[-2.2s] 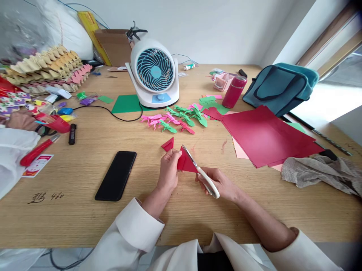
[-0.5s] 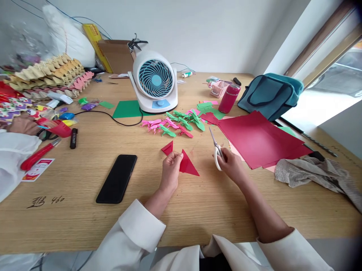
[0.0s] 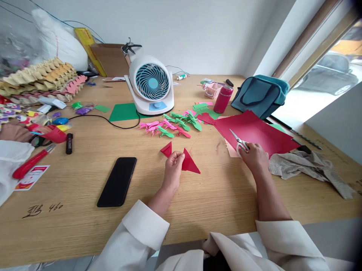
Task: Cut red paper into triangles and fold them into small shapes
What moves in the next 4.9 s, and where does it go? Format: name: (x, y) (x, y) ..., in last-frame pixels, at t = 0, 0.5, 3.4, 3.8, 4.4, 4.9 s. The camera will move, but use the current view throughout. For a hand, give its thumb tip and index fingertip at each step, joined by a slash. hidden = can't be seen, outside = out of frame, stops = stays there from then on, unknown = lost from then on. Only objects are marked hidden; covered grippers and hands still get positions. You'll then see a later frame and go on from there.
folded red paper triangle: (189, 163) (190, 164) (192, 167) (191, 168) (202, 166) (200, 162)
left hand: (185, 154)/(183, 160) (188, 156)/(185, 159) (190, 159)/(188, 160) (191, 158)/(190, 161) (200, 156)/(199, 156) (196, 153)/(197, 155)

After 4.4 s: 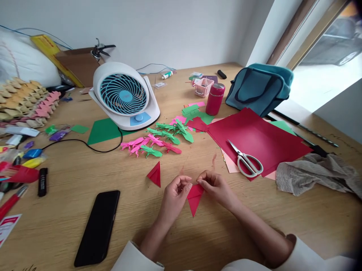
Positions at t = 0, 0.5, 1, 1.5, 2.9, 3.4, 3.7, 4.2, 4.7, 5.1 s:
folded red paper triangle: (195, 197) (193, 190) (191, 183) (196, 194) (201, 216) (204, 217) (206, 216) (208, 218) stops
left hand: (192, 184)/(191, 182) (187, 180)/(189, 180) (185, 183)/(187, 176) (189, 189)/(191, 187) (191, 215)/(202, 208) (202, 221)/(201, 210) (203, 217)/(201, 209) (204, 212)/(202, 210) (208, 214)/(204, 210) (204, 213)/(202, 211)
right hand: (196, 180)/(198, 185) (199, 180)/(196, 181) (199, 179)/(196, 178) (199, 191)/(193, 187) (207, 209)/(207, 213) (208, 216)/(209, 216) (211, 211)/(214, 212) (214, 215)/(214, 214) (209, 215)/(214, 213) (214, 212)/(217, 212)

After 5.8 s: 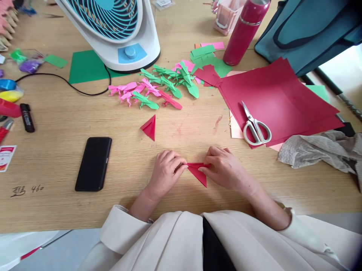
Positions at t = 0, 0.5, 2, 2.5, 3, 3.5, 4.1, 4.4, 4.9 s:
left hand: (186, 164)/(186, 166) (186, 163)/(185, 166) (184, 181)/(194, 170) (184, 180)/(194, 171) (185, 180)/(194, 171) (185, 182)/(193, 171) (198, 187)/(196, 167) (200, 190)/(197, 168) (202, 194)/(201, 168)
right hand: (202, 167)/(209, 170) (202, 165)/(210, 169) (201, 164)/(209, 169) (202, 163)/(209, 169) (202, 163)/(209, 169) (203, 163)/(209, 168) (206, 161)/(211, 166) (218, 166)/(216, 167) (212, 181)/(203, 172)

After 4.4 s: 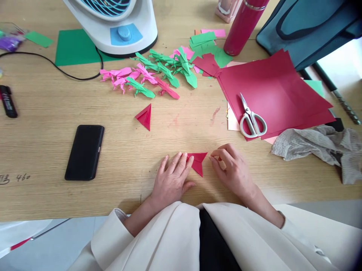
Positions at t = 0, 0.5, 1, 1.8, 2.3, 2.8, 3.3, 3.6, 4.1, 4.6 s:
folded red paper triangle: (197, 161) (197, 160) (197, 160) (200, 162) (210, 163) (213, 162) (210, 156) (206, 154) (205, 155) (207, 157)
left hand: (195, 180)/(193, 159) (197, 184)/(197, 159) (197, 182)/(191, 157) (190, 159)/(190, 159) (202, 165)/(207, 162) (210, 163)/(208, 167) (209, 157)/(204, 161) (205, 154)/(201, 158) stops
right hand: (213, 157)/(212, 158) (207, 171)/(198, 163) (206, 171)/(199, 165) (211, 168)/(207, 169) (214, 165)/(213, 165) (215, 165)/(215, 168) (212, 159)/(213, 161) (209, 154)/(210, 160) stops

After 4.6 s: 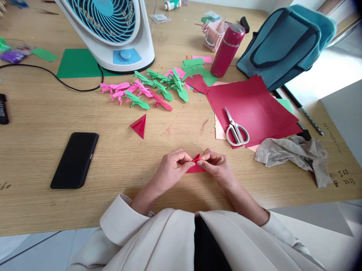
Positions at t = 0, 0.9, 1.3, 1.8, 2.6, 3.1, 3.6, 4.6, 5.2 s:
folded red paper triangle: (196, 163) (194, 163) (192, 164) (190, 164) (197, 157) (200, 154) (203, 154) (191, 143) (191, 143)
left hand: (194, 162)/(190, 167) (194, 161)/(191, 166) (193, 162)/(192, 167) (193, 164)/(190, 168) (190, 158)/(190, 159) (187, 157)/(185, 161) (189, 158)/(186, 163) (139, 133)/(133, 124) (135, 132)/(140, 130)
right hand: (197, 162)/(199, 163) (195, 164)/(198, 166) (192, 166)/(195, 169) (192, 166)/(194, 171) (199, 157)/(204, 162) (204, 153)/(208, 160) (198, 158)/(198, 160) (210, 151)/(210, 154) (211, 215)/(201, 215)

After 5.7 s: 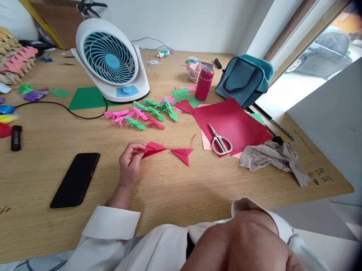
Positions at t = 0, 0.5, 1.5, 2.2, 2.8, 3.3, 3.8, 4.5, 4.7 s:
folded red paper triangle: (152, 149) (167, 165) (172, 183) (174, 187) (178, 186) (177, 186) (176, 184) stops
left hand: (142, 153)/(145, 149) (159, 163)/(163, 157) (166, 172)/(171, 173) (164, 181)/(174, 183) (176, 183)/(176, 182) (175, 182)/(174, 184) (170, 179)/(169, 181) (169, 175)/(168, 178) (169, 175)/(167, 177)

